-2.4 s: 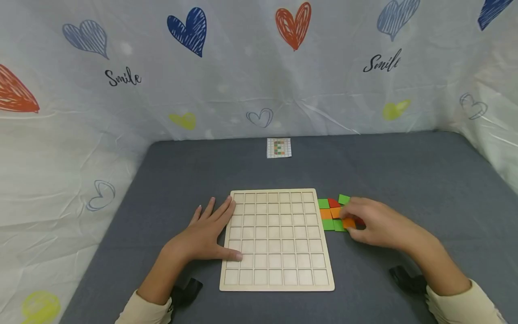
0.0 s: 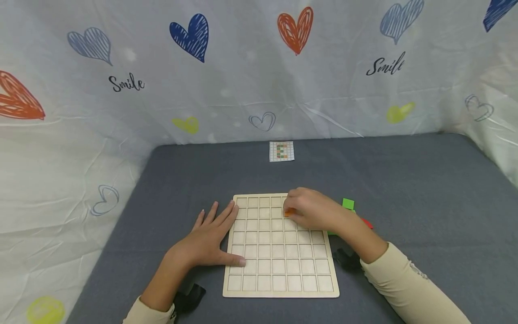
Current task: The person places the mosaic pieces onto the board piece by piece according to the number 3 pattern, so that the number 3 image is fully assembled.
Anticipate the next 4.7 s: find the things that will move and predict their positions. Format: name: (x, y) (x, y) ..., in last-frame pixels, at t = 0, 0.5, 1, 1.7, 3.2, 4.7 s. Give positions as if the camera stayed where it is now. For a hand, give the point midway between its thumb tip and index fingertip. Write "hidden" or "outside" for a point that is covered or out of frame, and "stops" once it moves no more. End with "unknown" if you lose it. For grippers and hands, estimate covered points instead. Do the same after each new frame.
green square tile: (348, 204) (348, 204) (348, 204) (348, 203) (336, 203) (294, 210)
right hand: (286, 216) (286, 217) (314, 206) (344, 206) (334, 206) (293, 211)

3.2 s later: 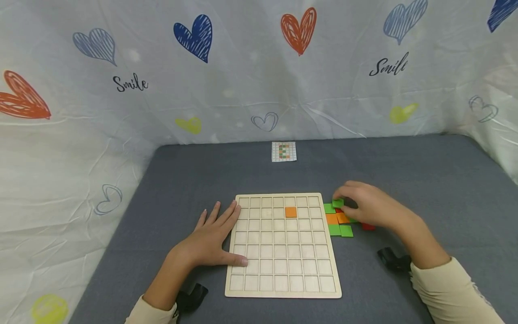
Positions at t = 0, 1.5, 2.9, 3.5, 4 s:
green square tile: (338, 203) (296, 210) (278, 213) stops
right hand: (336, 207) (295, 211) (280, 218) (287, 219) (330, 222)

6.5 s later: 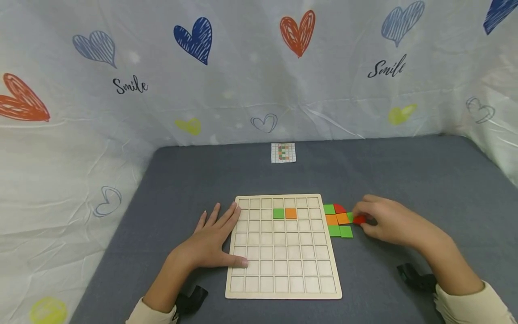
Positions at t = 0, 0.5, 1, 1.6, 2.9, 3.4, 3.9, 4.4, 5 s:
red quarter-circle tile: (359, 220) (343, 216) (329, 213) (311, 212) (274, 215) (267, 214) stops
right hand: (356, 224) (341, 220) (326, 216) (308, 217) (273, 219) (268, 218) (266, 218) (267, 222) (288, 236)

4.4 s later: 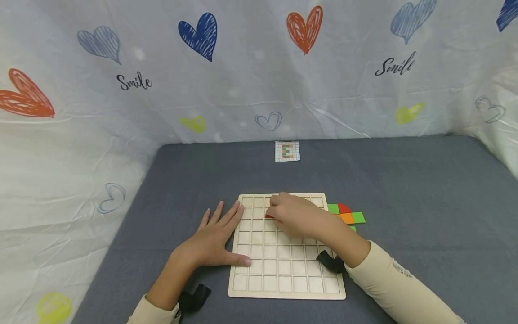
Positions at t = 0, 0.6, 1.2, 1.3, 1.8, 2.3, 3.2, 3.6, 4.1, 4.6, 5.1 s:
green square tile: (359, 218) (359, 218) (359, 218) (359, 218) (359, 218) (359, 219) (356, 218) (348, 217) (335, 217) (319, 219) (304, 220)
right hand: (271, 221) (292, 236) (327, 234) (334, 228) (352, 221) (354, 221) (350, 220) (341, 220) (330, 219) (315, 222) (299, 222)

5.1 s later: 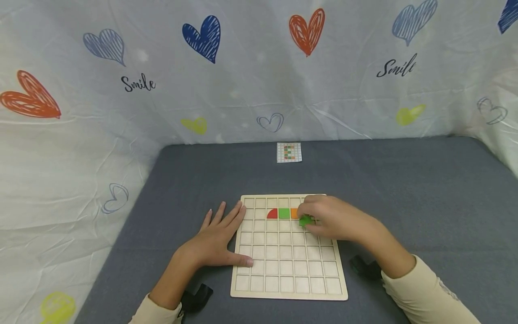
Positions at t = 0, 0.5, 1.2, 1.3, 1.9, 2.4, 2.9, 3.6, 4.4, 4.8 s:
green square tile: (306, 221) (290, 222) (278, 225) (277, 225) (271, 225) stops
right hand: (301, 222) (289, 225) (277, 227) (276, 227) (270, 227) (270, 230) (286, 237) (329, 219) (350, 225) (351, 226)

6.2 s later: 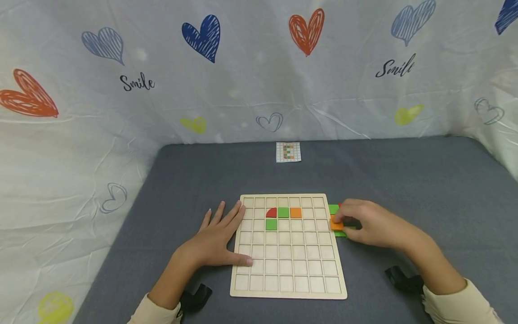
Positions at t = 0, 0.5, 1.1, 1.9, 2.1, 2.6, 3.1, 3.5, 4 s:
orange square tile: (337, 224) (320, 227) (297, 231) (278, 238) (275, 239) (271, 238) stops
right hand: (337, 228) (321, 231) (297, 233) (282, 239) (280, 239) (276, 237) (276, 238) (284, 239) (320, 233)

